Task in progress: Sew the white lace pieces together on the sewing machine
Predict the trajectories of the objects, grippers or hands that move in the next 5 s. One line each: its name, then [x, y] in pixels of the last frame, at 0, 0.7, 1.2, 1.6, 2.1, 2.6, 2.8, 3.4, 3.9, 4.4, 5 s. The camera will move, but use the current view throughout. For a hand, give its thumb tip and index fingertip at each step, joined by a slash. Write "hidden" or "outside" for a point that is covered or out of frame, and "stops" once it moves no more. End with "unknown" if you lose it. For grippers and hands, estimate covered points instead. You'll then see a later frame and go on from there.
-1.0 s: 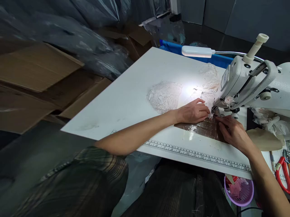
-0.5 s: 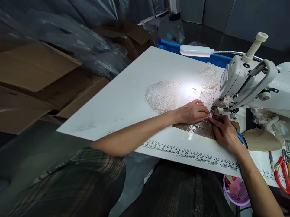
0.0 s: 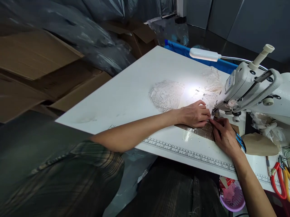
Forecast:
white lace piece: [210, 103] [209, 102] [210, 103] [209, 104] [209, 104] [209, 104] [209, 104] [208, 109] [202, 109] [197, 113] [200, 113]
left hand: [206, 121]/[207, 122] [209, 117]/[209, 119] [209, 118]/[209, 119] [206, 122]/[207, 122] [204, 123]/[206, 120] [206, 124]/[210, 116] [206, 124]/[210, 117] [205, 117]/[211, 111] [207, 103]/[207, 108] [200, 104]/[206, 106] [202, 103]/[200, 106]
right hand: [214, 127]/[208, 119] [220, 125]/[215, 120] [215, 127]/[209, 119] [215, 126]/[208, 119] [213, 125]/[210, 118] [221, 120]/[217, 119] [226, 115]/[221, 119] [224, 121]/[222, 121] [221, 124]/[218, 121] [219, 125]/[216, 122] [219, 126]/[216, 122]

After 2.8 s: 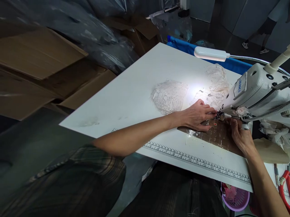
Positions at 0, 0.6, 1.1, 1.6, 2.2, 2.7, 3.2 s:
white lace piece: [214, 105] [213, 111] [206, 110] [201, 115] [204, 115] [204, 115] [202, 118]
left hand: [210, 127]/[215, 119] [209, 120]/[216, 113] [212, 105]/[211, 109] [204, 106]/[210, 107] [207, 105]/[204, 108] [205, 104]/[202, 108] [210, 113]/[215, 110]
right hand: [232, 119]/[227, 122] [230, 125]/[227, 124] [227, 128]/[223, 123] [225, 129]/[221, 125] [224, 129]/[221, 125] [224, 130]/[220, 126] [232, 131]/[227, 125]

